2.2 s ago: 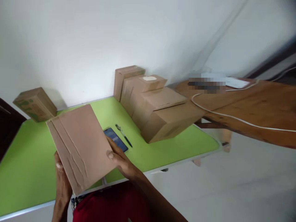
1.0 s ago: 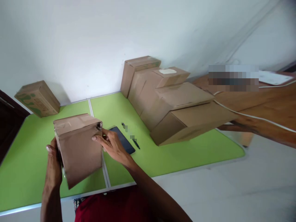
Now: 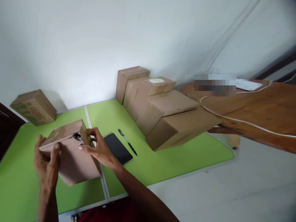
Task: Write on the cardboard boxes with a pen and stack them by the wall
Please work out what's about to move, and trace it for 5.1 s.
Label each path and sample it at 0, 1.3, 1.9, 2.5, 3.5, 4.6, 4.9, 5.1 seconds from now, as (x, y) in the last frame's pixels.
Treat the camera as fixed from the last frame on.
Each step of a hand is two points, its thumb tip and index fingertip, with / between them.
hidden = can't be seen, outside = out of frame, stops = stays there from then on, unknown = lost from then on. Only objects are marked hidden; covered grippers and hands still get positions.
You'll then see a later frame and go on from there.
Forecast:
plain cardboard box with a torn corner: (72, 153) (82, 150) (80, 152) (79, 152) (83, 152) (70, 148) (70, 149) (78, 153)
black and silver pen: (128, 142) (129, 136) (108, 141) (127, 124) (124, 141) stops
smartphone with blue wallpaper: (117, 149) (117, 149) (117, 149) (117, 149) (115, 147) (91, 156) (93, 156) (104, 151)
left hand: (59, 144)/(46, 137) (90, 149)/(70, 129) (89, 149)/(69, 131) (87, 147)/(68, 130) (85, 146)/(67, 130) (75, 145)/(67, 134) (75, 145)/(66, 133) (84, 145)/(67, 132)
right hand: (77, 150)/(86, 136) (128, 138)/(129, 140) (93, 140)/(89, 139) (110, 123)/(109, 127) (113, 160)/(120, 146) (92, 174)/(83, 150) (94, 173)/(87, 151) (106, 157)/(97, 147)

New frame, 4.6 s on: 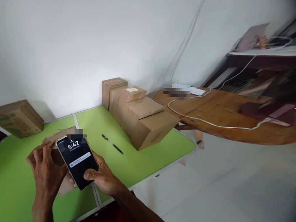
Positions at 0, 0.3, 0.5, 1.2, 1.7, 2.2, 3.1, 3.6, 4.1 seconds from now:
plain cardboard box with a torn corner: (59, 157) (59, 158) (67, 161) (69, 160) (63, 164) (47, 158) (16, 144) (15, 135) (26, 132)
smartphone with blue wallpaper: (79, 161) (81, 161) (91, 156) (102, 155) stops
left hand: (64, 154)/(56, 143) (64, 154)/(55, 142) (73, 153)/(55, 141) (76, 154)/(56, 139) (60, 160)/(36, 147) (11, 190)/(28, 168) (30, 150)/(9, 153) (23, 143)/(15, 145) (41, 144)/(18, 150)
right hand: (79, 178)/(72, 157) (82, 177)/(76, 157) (93, 160)/(86, 153) (105, 152)/(104, 151) (81, 186)/(80, 149) unknown

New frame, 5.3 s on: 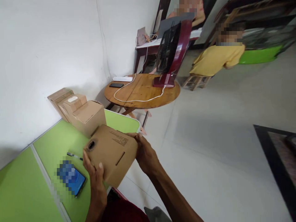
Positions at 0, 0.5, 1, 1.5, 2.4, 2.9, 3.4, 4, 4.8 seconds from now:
printed cardboard box with a round hole and white label: (111, 154) (76, 187) (76, 208) (64, 184) outside outside outside outside outside
black and silver pen: (75, 157) (75, 157) (75, 157) (75, 157) (75, 157) (75, 157) (77, 165) outside outside
left hand: (97, 163)/(82, 151) outside/(26, 198) outside/(31, 206) outside/(29, 215) outside outside outside outside outside
right hand: (135, 132)/(122, 137) (84, 188)/(77, 170) (69, 208)/(68, 170) (67, 193)/(67, 171) outside/(51, 176) outside/(40, 186) (86, 167)/(85, 167) outside outside

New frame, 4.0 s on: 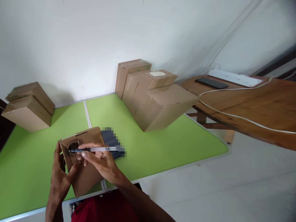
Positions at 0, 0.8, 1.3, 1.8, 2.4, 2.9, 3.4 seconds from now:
printed cardboard box with a round hole and white label: (83, 162) (86, 162) (83, 160) (82, 159) (83, 159) (96, 152) (80, 162)
black and silver pen: (95, 149) (97, 135) (129, 128) (135, 138) stops
smartphone with blue wallpaper: (112, 143) (112, 143) (112, 143) (113, 141) (124, 146) (82, 170) (104, 163)
left hand: (80, 157)/(62, 141) (80, 158)/(62, 141) (75, 155)/(62, 144) (74, 155)/(60, 145) (75, 157)/(62, 145) (82, 164)/(68, 147) (77, 156)/(65, 146)
right hand: (80, 152)/(77, 149) (77, 142)/(77, 143) (130, 135)/(130, 136) (108, 152)/(116, 144) (122, 154)/(118, 147) (83, 186)/(77, 171) (104, 158)/(95, 154)

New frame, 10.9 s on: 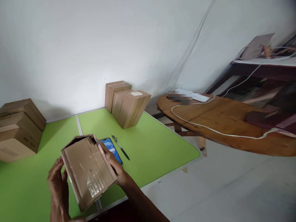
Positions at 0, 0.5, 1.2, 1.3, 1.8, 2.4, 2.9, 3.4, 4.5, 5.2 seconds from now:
taped cardboard box with a torn corner: (89, 171) (82, 183) (88, 181) (87, 181) (84, 179) (86, 182) (86, 179) (87, 178) (87, 181) (76, 191)
black and silver pen: (121, 147) (121, 147) (121, 147) (121, 147) (122, 143) (114, 152) (116, 156) (118, 136) (126, 148) (126, 148)
smartphone with blue wallpaper: (111, 152) (111, 152) (111, 152) (111, 152) (111, 152) (111, 152) (111, 152) (111, 152) (116, 160) (114, 201)
left hand: (85, 182)/(64, 155) (74, 167)/(67, 152) (85, 158)/(75, 157) (81, 157)/(74, 155) (73, 153)/(72, 151) (67, 156)/(74, 152) (67, 156)/(75, 153) (65, 158)/(72, 154) (67, 159)/(73, 156) (66, 164)/(73, 158)
right hand: (103, 153)/(89, 138) (92, 163)/(85, 148) (90, 162)/(88, 160) (90, 161)/(87, 160) (127, 151)/(126, 152) (91, 156)/(91, 155) (92, 167)/(94, 167) (121, 145)/(120, 144) (110, 165)/(110, 160) outside/(90, 193)

